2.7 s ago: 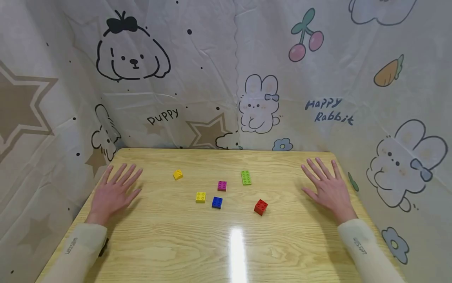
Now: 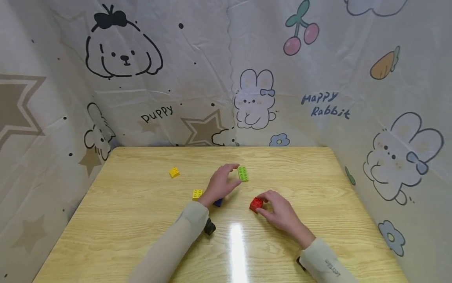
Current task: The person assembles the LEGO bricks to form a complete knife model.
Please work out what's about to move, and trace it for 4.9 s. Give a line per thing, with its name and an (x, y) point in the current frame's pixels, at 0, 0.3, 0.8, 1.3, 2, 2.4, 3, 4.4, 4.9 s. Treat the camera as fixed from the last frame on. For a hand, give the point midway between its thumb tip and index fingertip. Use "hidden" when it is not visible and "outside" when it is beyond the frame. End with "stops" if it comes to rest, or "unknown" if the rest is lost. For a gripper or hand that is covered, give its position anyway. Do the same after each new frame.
red square LEGO brick: (256, 205) (256, 206) (256, 206) (256, 206) (255, 207) (253, 207) (247, 210) (233, 219) (232, 219)
long lime green LEGO brick: (243, 174) (243, 174) (243, 173) (243, 173) (245, 172) (242, 172) (231, 175) (212, 199) (212, 203)
left hand: (240, 172) (242, 168) (242, 169) (243, 171) (244, 168) (241, 168) (230, 172) (212, 196) (212, 199)
right hand: (256, 202) (256, 203) (256, 203) (256, 203) (255, 203) (253, 204) (246, 207) (233, 215) (233, 215)

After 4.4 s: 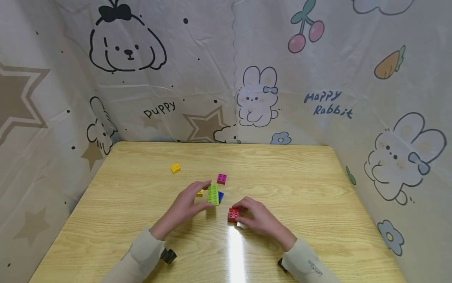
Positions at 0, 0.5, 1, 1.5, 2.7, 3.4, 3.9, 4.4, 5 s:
long lime green LEGO brick: (213, 195) (213, 198) (217, 202) (219, 205) (215, 214) (224, 209) (232, 210) stops
left hand: (213, 191) (213, 195) (217, 198) (221, 202) (213, 210) (220, 206) (227, 208) stops

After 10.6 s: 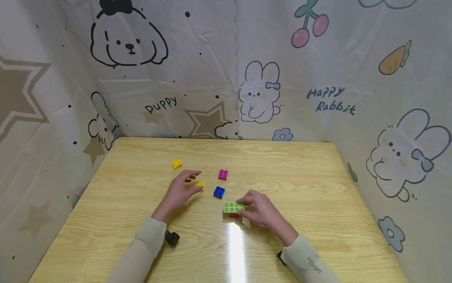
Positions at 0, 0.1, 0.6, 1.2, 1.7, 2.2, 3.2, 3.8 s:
yellow square LEGO brick: (200, 186) (200, 186) (200, 186) (200, 186) (200, 187) (213, 190) (231, 204) (232, 205)
left hand: (203, 178) (201, 178) (200, 181) (200, 185) (201, 185) (214, 189) (231, 204) (232, 204)

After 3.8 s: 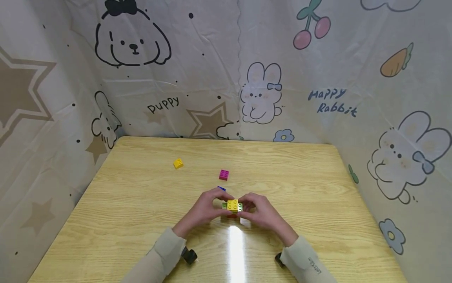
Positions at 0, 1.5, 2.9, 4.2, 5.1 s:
left hand: (233, 204) (231, 205) (232, 207) (233, 205) (217, 187)

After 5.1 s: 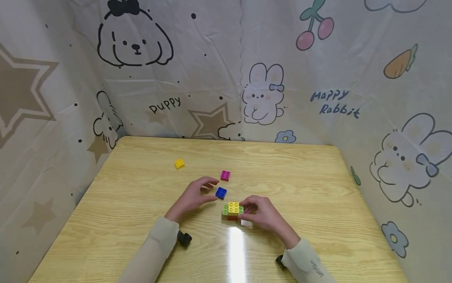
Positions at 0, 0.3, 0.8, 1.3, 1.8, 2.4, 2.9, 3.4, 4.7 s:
blue square LEGO brick: (221, 193) (221, 193) (221, 193) (221, 193) (221, 189) (229, 198) (232, 204) stops
left hand: (218, 188) (221, 189) (222, 191) (222, 192) (222, 188) (231, 198) (234, 204) stops

